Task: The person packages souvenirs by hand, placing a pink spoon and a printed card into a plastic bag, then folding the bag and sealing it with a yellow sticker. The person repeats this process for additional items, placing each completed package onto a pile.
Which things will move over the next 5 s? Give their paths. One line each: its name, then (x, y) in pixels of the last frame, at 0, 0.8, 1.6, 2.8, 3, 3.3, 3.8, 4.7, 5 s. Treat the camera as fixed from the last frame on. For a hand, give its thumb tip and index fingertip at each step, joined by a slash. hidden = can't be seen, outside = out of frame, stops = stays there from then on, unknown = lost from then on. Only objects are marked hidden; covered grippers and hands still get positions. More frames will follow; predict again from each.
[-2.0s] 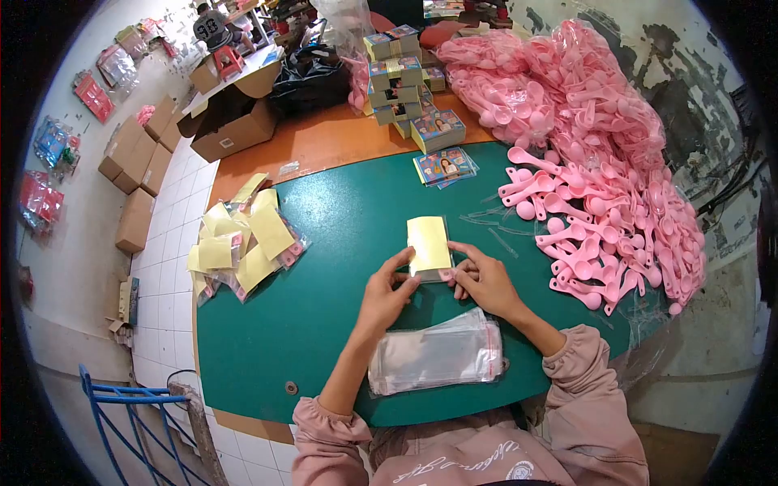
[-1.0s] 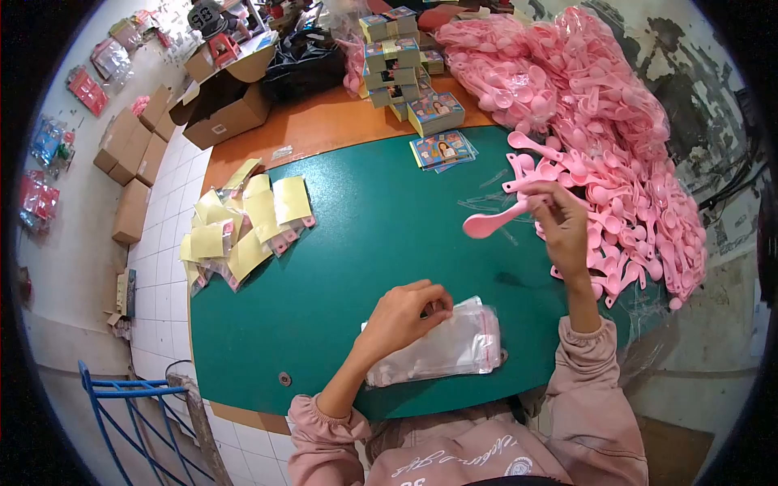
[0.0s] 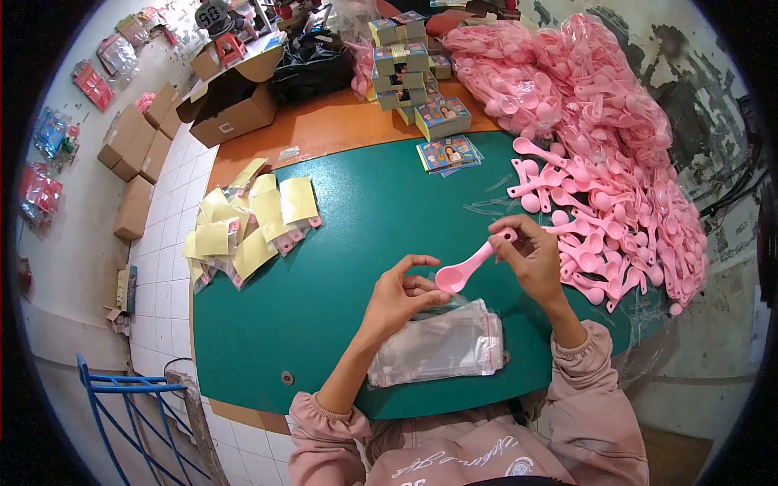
pink plastic spoon: (474, 261) (428, 292) (404, 298) (438, 277) (440, 275) (444, 267) (441, 266) (435, 264) (434, 262)
clear plastic bag: (438, 304) (429, 281) (412, 280) (446, 264) (450, 261) (452, 255) (426, 239) (420, 245) (420, 242)
printed card with yellow back: (446, 153) (446, 153) (446, 198) (450, 258) (450, 254) (444, 247) (424, 225) (418, 230) (417, 227)
left hand: (445, 294)/(436, 266) (427, 271)/(441, 278) (403, 248)/(420, 251) (422, 282)/(412, 231) (420, 270)/(407, 229) (416, 262)/(399, 225) (416, 277)/(397, 246) (418, 276)/(408, 245) (412, 272)/(424, 264)
right hand: (492, 241)/(491, 230) (464, 263)/(451, 254) (472, 189)/(468, 186) (471, 255)/(472, 251) (470, 256)/(481, 255) (470, 262)/(476, 261) (442, 298)/(436, 276) (447, 304)/(451, 294) (582, 177)/(583, 164)

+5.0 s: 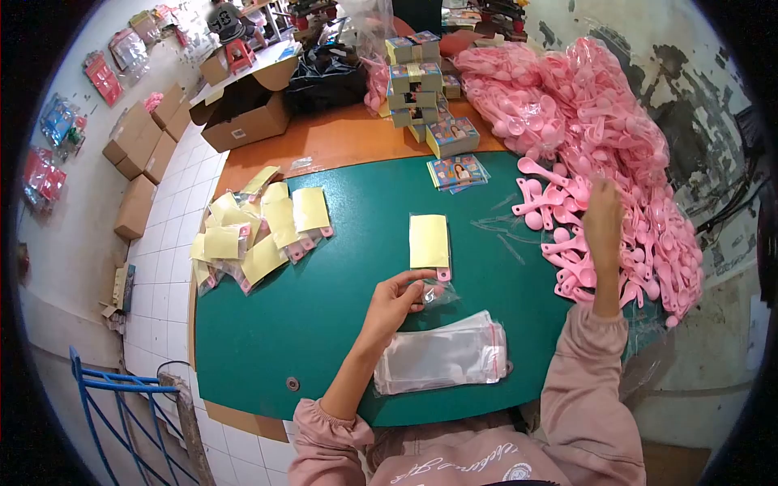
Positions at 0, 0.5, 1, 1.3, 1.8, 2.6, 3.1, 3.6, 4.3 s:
pink plastic spoon: (444, 275) (453, 271) (455, 280) (455, 281) (454, 279) (359, 232) hidden hidden hidden
clear plastic bag: (430, 255) (435, 255) (434, 256) (432, 259) (432, 256) (324, 227) (285, 230) stops
printed card with yellow back: (428, 241) (434, 242) (433, 251) (431, 254) (431, 250) (320, 223) (281, 229) stops
clear plastic bag: hidden hidden hidden hidden hidden (441, 354) (448, 353) (442, 293) (429, 292)
left hand: (423, 283)/(434, 276) (416, 282)/(427, 276) (430, 288)/(423, 284) (427, 288)/(418, 289) (422, 287)/(416, 284) (323, 245)/(311, 232) (461, 334)/(452, 318) (427, 289)/(425, 269) (433, 263)/(431, 252)
right hand: (583, 196)/(584, 184) (460, 286)/(462, 275) (457, 276)/(459, 278) (456, 269)/(465, 273) (455, 268)/(456, 259) (518, 216)/(506, 200) (562, 179)/(560, 161) (511, 228)/(514, 221) (506, 234)/(508, 225)

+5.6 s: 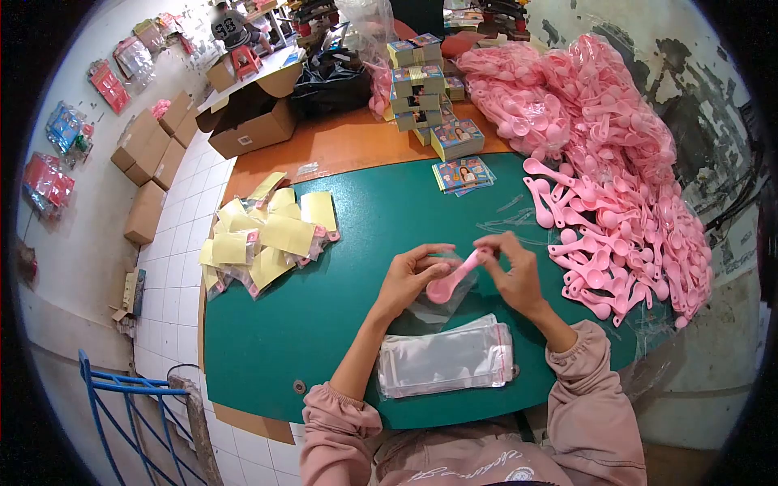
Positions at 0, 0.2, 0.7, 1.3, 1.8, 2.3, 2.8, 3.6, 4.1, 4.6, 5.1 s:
pink plastic spoon: (457, 276) (458, 275) (412, 285) (408, 288) (424, 289) (446, 270) (445, 249) hidden hidden (440, 266) (452, 268)
clear plastic bag: (440, 292) (445, 290) (424, 267) (414, 271) (440, 277) (454, 255) (450, 237) (425, 239) (423, 247) (424, 251) (434, 251)
printed card with yellow back: (461, 174) (461, 174) (461, 174) (459, 203) (455, 270) (447, 251) (443, 230) (426, 224) (422, 237) (420, 236) (430, 242)
left hand: (447, 268)/(452, 248) (441, 266)/(449, 258) (415, 238)/(432, 244) (414, 237)/(425, 244) (454, 246)/(458, 239) (432, 275)/(438, 236) (416, 249)/(416, 214) (407, 275)/(402, 253) (414, 274)/(410, 245) (415, 275)/(432, 271) (426, 283)/(422, 270)
right hand: (481, 255)/(482, 243) (479, 254)/(486, 242) (468, 214)/(448, 215) (488, 191)/(486, 184) (467, 255)/(472, 238) (469, 244)/(470, 236) (469, 229)/(477, 233) (426, 290)/(429, 278) (422, 304)/(426, 294) (499, 242)/(506, 215) (457, 272)/(460, 269)

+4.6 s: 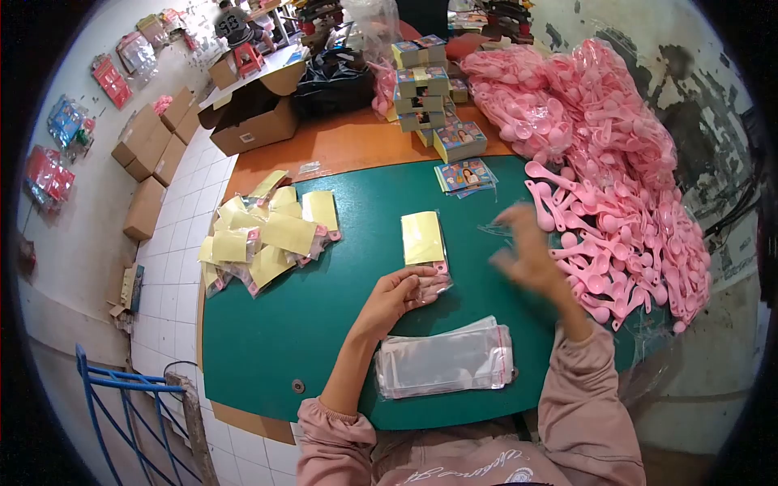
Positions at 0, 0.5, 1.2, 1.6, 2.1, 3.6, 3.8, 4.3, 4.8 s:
clear plastic bag: (425, 252) (434, 253) (430, 248) (430, 248) (290, 221) (297, 231) stops
printed card with yellow back: (422, 237) (431, 243) (428, 244) (428, 243) (284, 216) (293, 230) stops
pink plastic spoon: hidden hidden hidden hidden hidden (480, 253) (472, 264) (458, 279) (431, 252)
clear plastic bag: hidden hidden hidden hidden (446, 360) (441, 302) (441, 294) (446, 287) (439, 243)
left hand: (417, 276)/(434, 272) (427, 284)/(423, 271) (424, 279)/(413, 279) (424, 279)/(419, 257) (320, 254)/(308, 239) (439, 283)/(444, 268) (436, 282)/(440, 267) (438, 280)/(446, 275) (435, 233)/(449, 236)
right hand: (500, 244)/(508, 218) (458, 274)/(461, 271) (456, 260)/(461, 261) (455, 261)/(450, 248) (529, 194)/(536, 180) (504, 243)/(509, 230) (501, 245)/(506, 231) (478, 257)/(491, 243) (491, 214)/(464, 207)

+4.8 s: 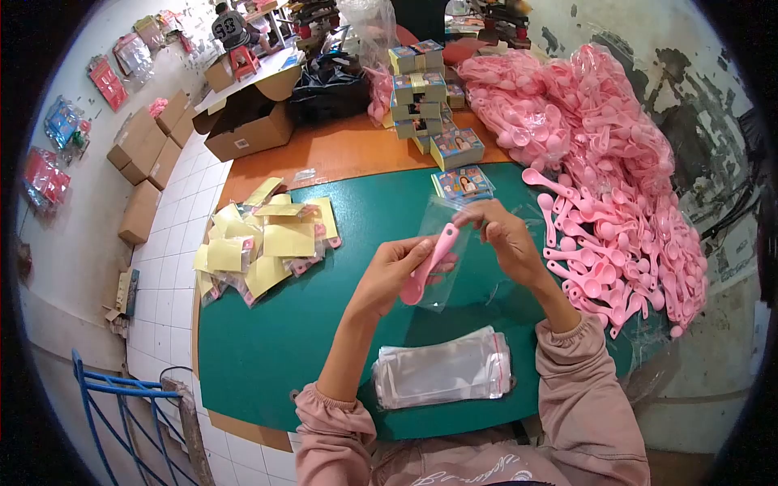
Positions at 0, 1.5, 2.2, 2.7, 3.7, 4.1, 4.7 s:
pink plastic spoon: (429, 264) (431, 312) (469, 288) (460, 291) (443, 296) (444, 300) (453, 307)
clear plastic bag: (438, 255) (446, 300) (479, 284) (439, 290) (421, 286) (422, 287) (430, 291)
printed card with yellow back: (461, 182) (464, 289) (466, 275) (439, 280) (417, 273) (418, 278) (428, 284)
left hand: (432, 244)/(446, 246) (458, 278)/(454, 247) (430, 298)/(413, 255) (429, 323)/(421, 283) (425, 320)/(404, 269) (426, 329)/(410, 277) (433, 332)/(417, 275)
right hand: (490, 227)/(463, 219) (464, 280)/(468, 261) (489, 274)/(491, 268) (450, 350)/(444, 330) (452, 359)/(455, 347) (439, 351)/(442, 334) (441, 362)/(445, 354)

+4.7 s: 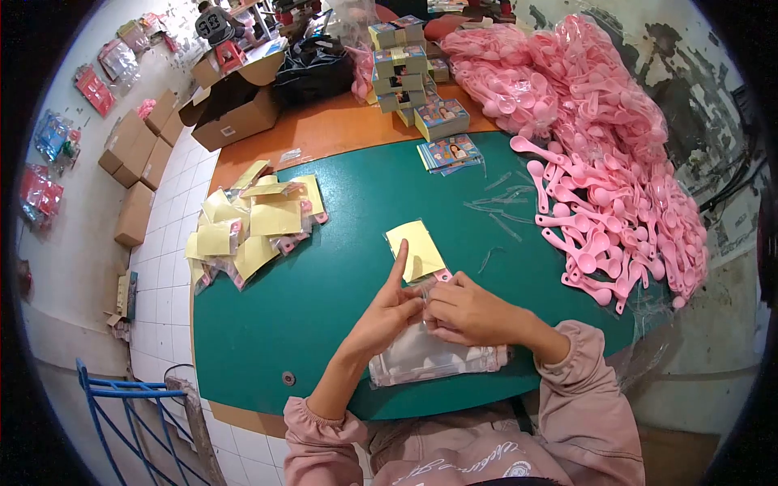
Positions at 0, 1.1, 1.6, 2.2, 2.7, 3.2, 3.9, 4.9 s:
pink plastic spoon: (442, 276) (439, 261) (441, 262) (441, 268) (441, 270) (441, 272) (278, 230) (278, 230)
clear plastic bag: (417, 259) (423, 255) (419, 247) (419, 245) (419, 247) (419, 249) (253, 226) (253, 226)
printed card with yellow back: (415, 250) (415, 237) (415, 236) (416, 239) (417, 241) (417, 242) (248, 224) (248, 224)
pink plastic spoon: hidden hidden hidden hidden hidden hidden (539, 185) (472, 248)
clear plastic bag: hidden hidden hidden hidden hidden (438, 343) (444, 344) (441, 286)
left hand: (422, 302)/(404, 244) (401, 287)/(406, 261) (415, 280)/(408, 266) (410, 285)/(406, 278) (409, 276)/(399, 279) (409, 282)/(404, 251) (465, 318)/(463, 302) (435, 267)/(430, 246)
right hand: (432, 334)/(436, 324) (449, 275)/(449, 267) (447, 268)/(446, 264) (446, 266)/(448, 267) (445, 264)/(453, 260) (445, 269)/(441, 249) (554, 188)/(557, 179) (500, 230)/(503, 219)

